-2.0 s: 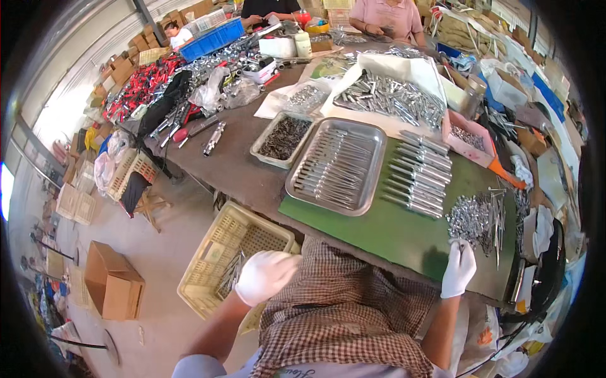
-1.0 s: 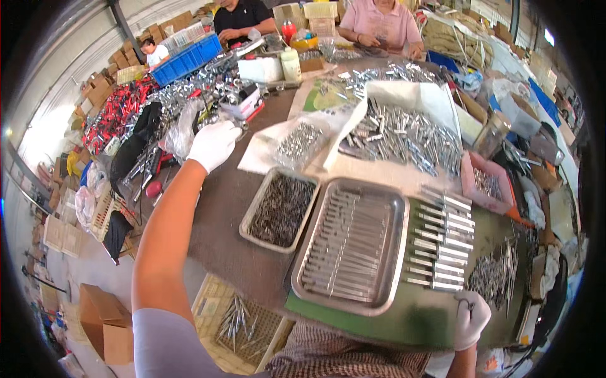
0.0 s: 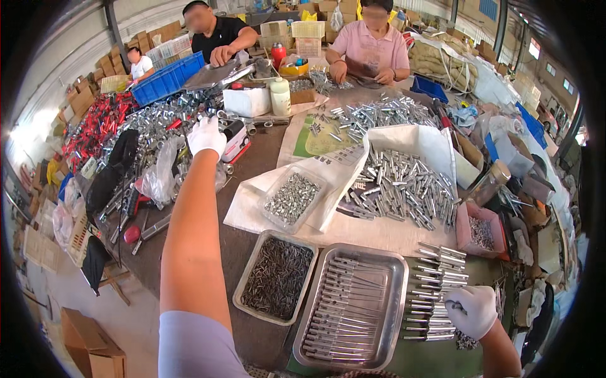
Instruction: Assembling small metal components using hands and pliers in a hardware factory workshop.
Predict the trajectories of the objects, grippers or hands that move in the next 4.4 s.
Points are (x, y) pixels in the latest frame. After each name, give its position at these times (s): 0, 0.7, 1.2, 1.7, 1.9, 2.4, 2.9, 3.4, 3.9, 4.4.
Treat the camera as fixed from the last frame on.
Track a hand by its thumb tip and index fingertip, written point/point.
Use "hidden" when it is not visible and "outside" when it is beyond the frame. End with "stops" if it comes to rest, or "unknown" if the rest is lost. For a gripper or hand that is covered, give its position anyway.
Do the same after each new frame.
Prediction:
shallow stainless steel tray: (210, 76) (210, 89) (185, 148) (217, 349) (225, 354) (226, 360) (225, 361) (228, 364) stops
left hand: (219, 132)/(213, 121) (196, 98)/(200, 103) (158, 202)/(157, 195) (191, 373)/(186, 354) outside/(194, 361) outside/(195, 361) outside/(190, 356) stops
right hand: (452, 306)/(450, 303) (423, 346)/(423, 341) (419, 345)/(419, 338) (295, 282)/(290, 265) (272, 254)/(275, 236) (272, 263)/(273, 249) (265, 245)/(274, 237) (223, 326)/(224, 315) (268, 254)/(271, 235) (267, 246)/(271, 239)

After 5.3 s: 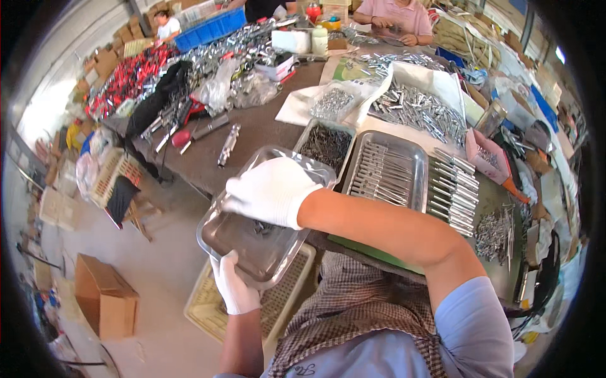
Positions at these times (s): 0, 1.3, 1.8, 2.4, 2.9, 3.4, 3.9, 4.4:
shallow stainless steel tray: (265, 217) (268, 203) (253, 184) (238, 71) (234, 36) (253, 26) (243, 26) hidden
handful of small dark pins: (263, 225) (275, 189) (265, 177) (244, 68) (240, 36) hidden hidden hidden
small dark metal hand tool: hidden hidden hidden hidden (486, 143) (495, 156) (510, 169) (480, 225)
left hand: (234, 253)/(220, 230) (232, 240)/(217, 217) (222, 215)/(214, 193) (207, 83)/(209, 77) (235, 39)/(223, 47) (249, 42)/(234, 39) (217, 35)/(206, 35) (340, 32)/(339, 36)
right hand: (242, 205)/(248, 199) (297, 155)/(291, 151) (276, 157)/(264, 151) (375, 99)/(370, 91) (479, 145)/(476, 143) (488, 158)/(486, 153) (500, 167)/(498, 162) (476, 223)/(474, 225)

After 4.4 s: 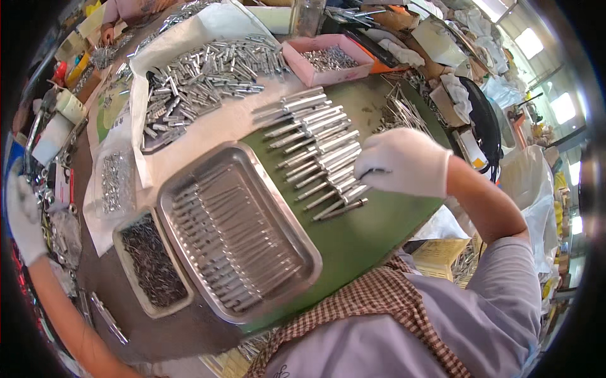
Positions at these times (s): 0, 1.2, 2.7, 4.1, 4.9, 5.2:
steel rod with cylindrical sleeve: (343, 210) (333, 211) (364, 241) (361, 242) stops
small dark metal hand tool: (374, 172) (413, 183) (390, 169) (391, 180) (392, 208) (395, 206)
left hand: (17, 164)/(22, 166) (333, 214)/(329, 202) (373, 229)/(378, 217) (376, 229)/(373, 220) (380, 231)/(375, 223) (379, 230)/(375, 216)
right hand: (368, 178)/(364, 175) (409, 188)/(402, 195) (389, 173)/(392, 169) (388, 184)/(388, 178) (387, 213)/(393, 206) (389, 214)/(393, 206)

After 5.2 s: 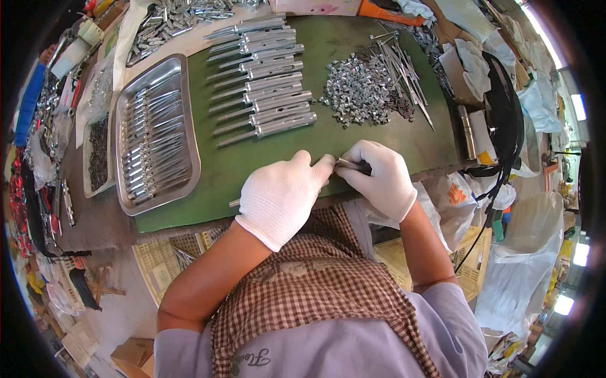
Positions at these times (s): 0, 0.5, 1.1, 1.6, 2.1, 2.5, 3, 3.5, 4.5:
steel rod with cylindrical sleeve: (287, 182) (283, 184) (285, 180) (283, 185) (283, 182) (177, 292) hidden hidden hidden
steel rod with cylindrical sleeve: (270, 129) (270, 129) (270, 129) (270, 129) (270, 129) (270, 129) (270, 129) (267, 130) (291, 184)
small dark metal hand tool: (355, 166) (330, 165) (346, 157) (379, 133) (383, 138) (384, 153) (384, 171) (383, 189) (366, 163)
left hand: (320, 183)/(322, 165) (316, 184)/(318, 171) (320, 180)/(320, 165) (315, 180)/(323, 162) (313, 179)/(302, 173) (181, 298)/(174, 293) (265, 260)/(266, 251) (293, 131)/(286, 120) (302, 184)/(319, 165)
right hand: (343, 171)/(353, 165) (341, 170)/(347, 163) (341, 165)/(350, 155) (397, 113)/(371, 141) (401, 118)/(373, 145) (325, 193)/(339, 188) (401, 204)/(410, 200) (374, 191)/(370, 176) (347, 171)/(346, 162)

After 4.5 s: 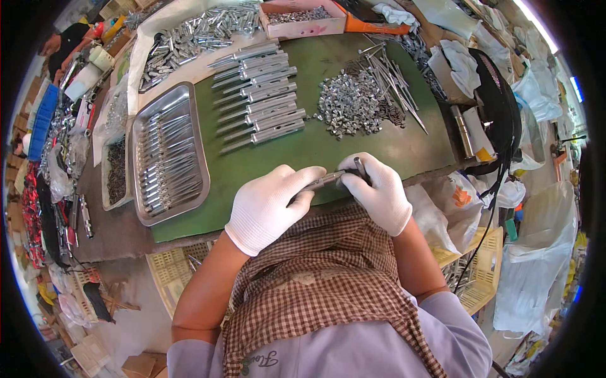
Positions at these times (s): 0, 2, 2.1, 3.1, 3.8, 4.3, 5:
steel rod with cylindrical sleeve: (292, 193) (298, 194) (298, 193) (295, 193) (295, 192) (293, 193) (212, 261)
small dark metal hand tool: (362, 170) (314, 109) (315, 109) (365, 174) (365, 157) (373, 144) (376, 140)
left hand: (303, 193)/(317, 175) (321, 186)/(325, 178) (321, 186)/(326, 177) (324, 186)/(326, 175) (324, 188)/(328, 170) (324, 189)/(323, 179) (222, 247)/(215, 228)
right hand: (344, 179)/(344, 171) (316, 115)/(316, 108) (316, 115)/(316, 108) (351, 176)/(349, 169) (349, 165)/(357, 156) (381, 130)/(352, 163) (375, 132)/(351, 131)

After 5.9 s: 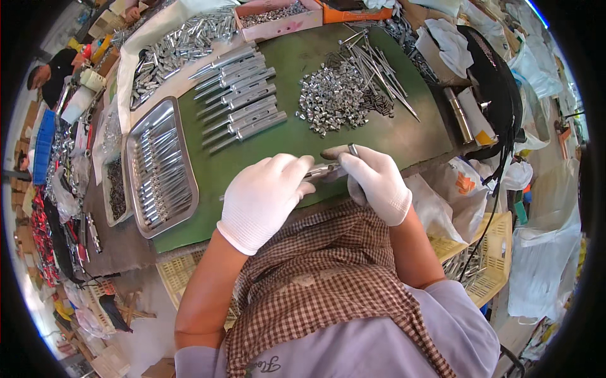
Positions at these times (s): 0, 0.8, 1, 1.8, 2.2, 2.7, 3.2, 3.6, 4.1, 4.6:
steel rod with cylindrical sleeve: (286, 180) (292, 191) (292, 191) (292, 192) (283, 201) (289, 198) (288, 198) (289, 198) (286, 200) (203, 276)
small dark metal hand tool: (354, 152) (348, 121) (352, 156) (366, 142) (337, 156) (363, 157) (344, 173) (359, 146) (365, 144) (370, 142)
left hand: (307, 186)/(310, 163) (312, 184)/(318, 174) (314, 185)/(319, 174) (313, 186)/(317, 172) (303, 196)/(309, 184) (311, 191)/(315, 181) (315, 191)/(318, 177) (313, 191)/(322, 174) (313, 191)/(315, 182) (210, 269)/(200, 258)
right hand: (343, 155)/(329, 159) (352, 132)/(357, 124) (346, 156)/(342, 146) (357, 144)/(356, 137) (330, 163)/(332, 151) (361, 160)/(361, 155) (336, 180)/(342, 170) (343, 144)/(341, 145) (370, 128)/(346, 167) (361, 139)/(349, 136)

